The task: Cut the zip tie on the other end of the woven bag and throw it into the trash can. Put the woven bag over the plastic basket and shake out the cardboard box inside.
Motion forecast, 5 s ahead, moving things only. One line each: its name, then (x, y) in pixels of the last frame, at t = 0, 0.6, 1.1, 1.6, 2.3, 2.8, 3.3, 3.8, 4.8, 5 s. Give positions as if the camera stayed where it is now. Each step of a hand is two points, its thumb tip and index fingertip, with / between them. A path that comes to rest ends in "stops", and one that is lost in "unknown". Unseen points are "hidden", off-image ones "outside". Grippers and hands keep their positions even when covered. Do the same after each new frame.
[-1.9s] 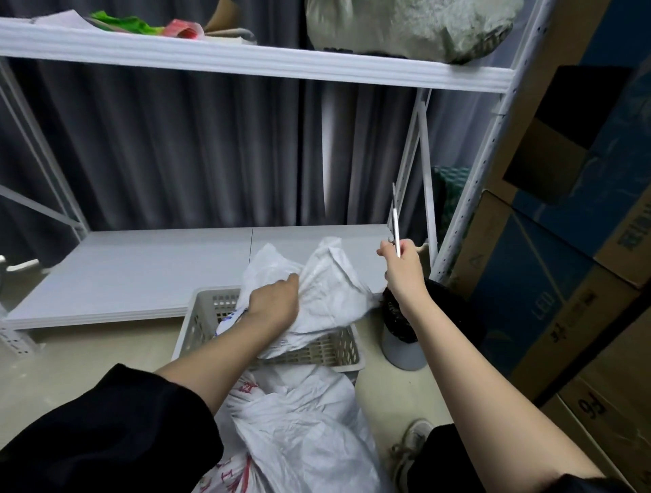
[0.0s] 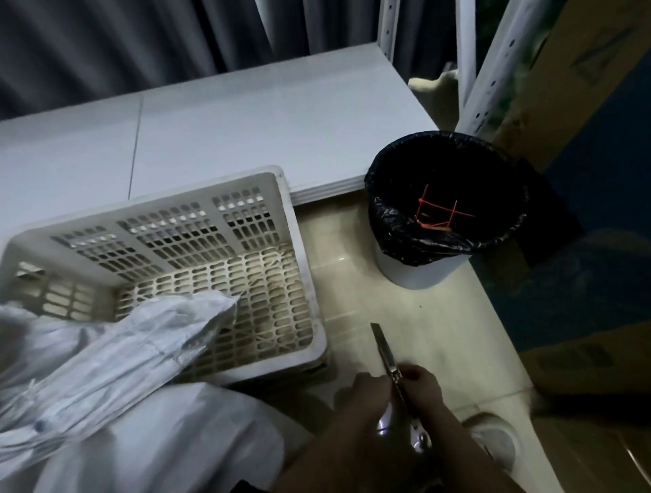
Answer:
white woven bag with red print: (127, 417) (127, 417) (127, 417) (220, 428) (201, 356) (222, 368) (253, 392) (190, 409) (216, 440) (240, 444)

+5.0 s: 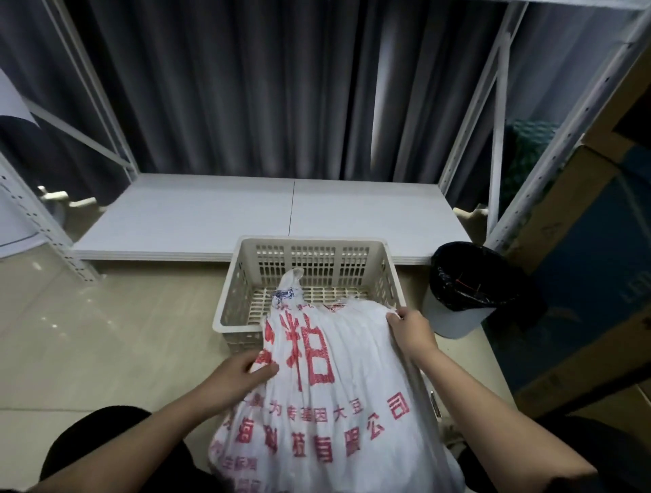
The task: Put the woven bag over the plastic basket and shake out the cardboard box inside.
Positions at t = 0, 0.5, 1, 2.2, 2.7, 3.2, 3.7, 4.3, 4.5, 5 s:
white woven bag with red print: (325, 396) (330, 420) (318, 416) (345, 380) (352, 377) (353, 381) (348, 366) (359, 328) (353, 321) (354, 294)
left hand: (285, 362)/(285, 358) (286, 322)/(292, 332) (272, 319)/(284, 320) (299, 350)/(279, 344) (310, 321)/(302, 305) (335, 272)/(333, 279) (314, 221)/(317, 232) (344, 385)/(329, 314) (338, 356)/(324, 320) (348, 202)/(336, 198)
right hand: (392, 313)/(390, 319) (356, 479)/(372, 428) (336, 422)/(343, 428) (355, 250)/(364, 261) (350, 251)/(359, 262) (371, 245)/(387, 228) (369, 310)/(383, 302) (382, 215)/(386, 221) (381, 212)/(383, 215) (409, 252)/(405, 203)

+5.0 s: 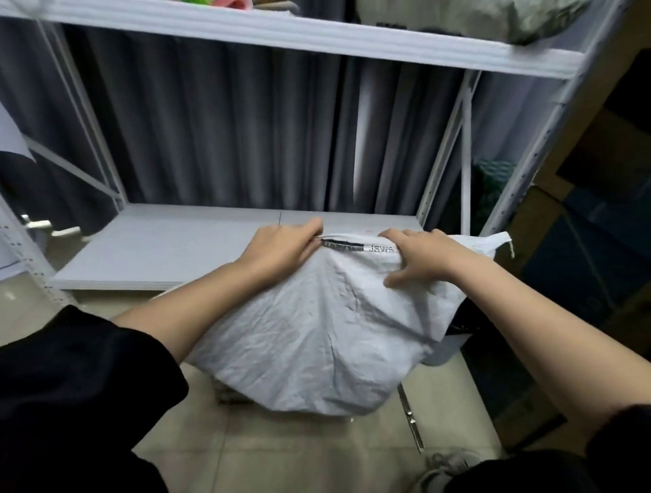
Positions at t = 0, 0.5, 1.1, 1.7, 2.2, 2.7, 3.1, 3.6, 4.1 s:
white woven bag with red print: (331, 320) (311, 271) (325, 281) (317, 221) (308, 236) (310, 249) (300, 262) (307, 274) (309, 273)
left hand: (324, 236)/(314, 233) (262, 192)/(244, 166) (249, 251)/(248, 227) (201, 88)/(200, 85) (201, 122)/(207, 129) (204, 166)/(227, 175) (217, 156)/(235, 172) (233, 234)/(223, 190) (244, 248)/(255, 191)
right hand: (380, 281)/(377, 237) (382, 175)/(384, 184) (386, 233)/(384, 207) (430, 124)/(414, 120) (413, 160)/(406, 158) (410, 181)/(398, 190) (400, 192)/(395, 196) (389, 240)/(388, 194) (378, 210)/(379, 205)

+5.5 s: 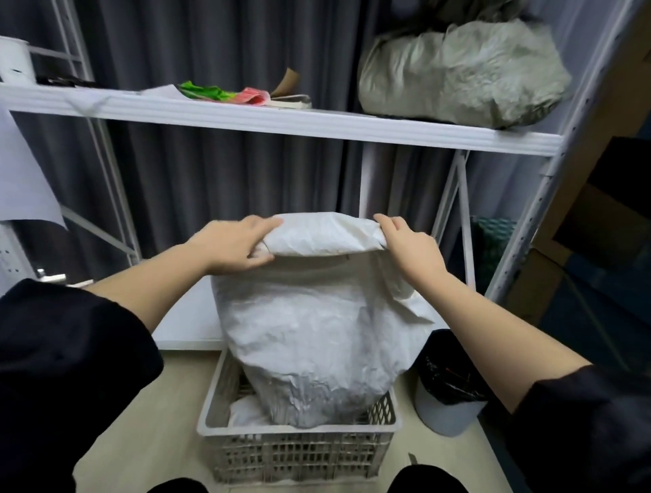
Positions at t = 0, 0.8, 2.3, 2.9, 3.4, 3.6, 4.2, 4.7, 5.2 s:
white woven bag with red print: (315, 315) (326, 328) (316, 286) (310, 281) (312, 304) (314, 307) (316, 313) (316, 338) (311, 298)
left hand: (269, 250)/(278, 220) (290, 271)/(293, 251) (259, 182)/(255, 171) (237, 165)/(239, 151) (239, 247)/(250, 236) (269, 245)/(255, 244) (274, 244)/(278, 226) (256, 302)/(265, 267) (248, 209)/(240, 189)
right hand: (400, 243)/(382, 214) (389, 279)/(365, 257) (401, 209)/(393, 193) (391, 199)/(389, 181) (402, 253)/(387, 229) (414, 274)/(392, 242) (363, 287)/(362, 234) (383, 304)/(371, 279) (390, 230)/(385, 221)

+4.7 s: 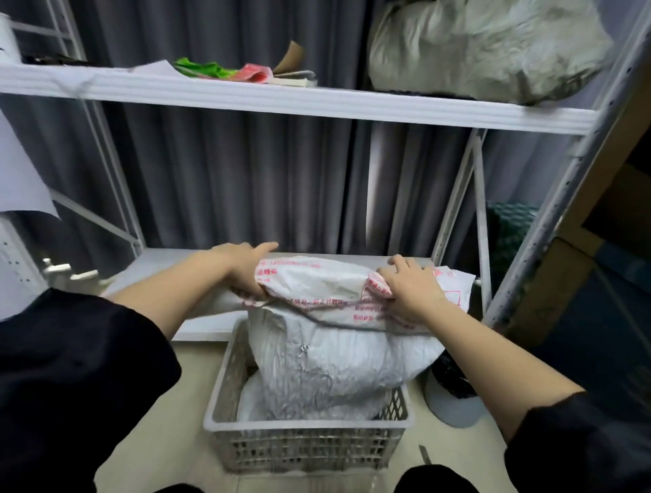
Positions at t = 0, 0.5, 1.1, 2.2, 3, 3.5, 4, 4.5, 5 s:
white woven bag with red print: (325, 335) (320, 294) (316, 306) (324, 326) (323, 290) (317, 287) (320, 307) (315, 317) (337, 308)
left hand: (261, 298)/(271, 260) (251, 197)/(241, 175) (237, 221)/(232, 197) (285, 270)/(308, 258) (277, 216)/(272, 202) (261, 215)/(263, 210) (269, 247)/(267, 224) (271, 273)/(278, 256) (306, 262)/(301, 233)
right hand: (397, 299)/(384, 271) (407, 220)/(401, 210) (412, 248)/(403, 230) (377, 299)/(376, 237) (391, 221)/(386, 213) (397, 210)/(392, 203) (392, 276)/(391, 238) (358, 298)/(368, 240) (375, 239)/(377, 228)

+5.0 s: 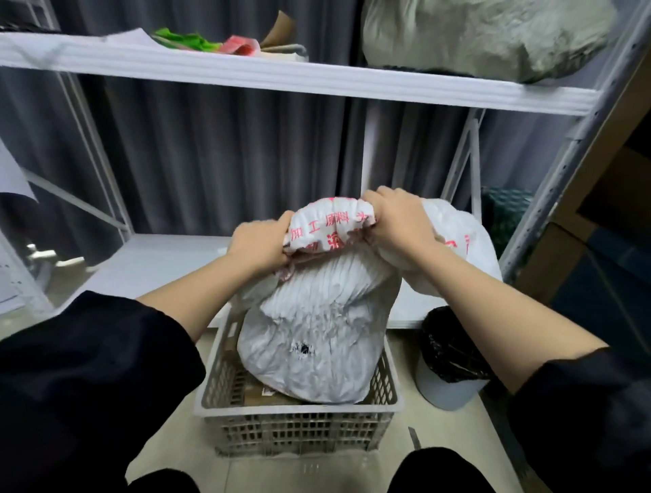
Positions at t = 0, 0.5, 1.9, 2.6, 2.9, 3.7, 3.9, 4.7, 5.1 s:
white woven bag with red print: (325, 295) (322, 274) (333, 246) (309, 196) (268, 197) (110, 249) (104, 246) (67, 238) (128, 240)
left hand: (294, 247)/(289, 217) (277, 209)/(270, 187) (257, 159)/(261, 108) (231, 134)/(239, 83) (191, 142)/(195, 93) outside outside outside (4, 207)/outside
right hand: (365, 223)/(368, 212) (369, 198)/(378, 179) (410, 141)/(407, 110) (386, 164)/(386, 124) (339, 193)/(347, 130) (224, 168)/(292, 150) (261, 152)/(321, 161) (201, 125)/(212, 102) (202, 126)/(196, 111)

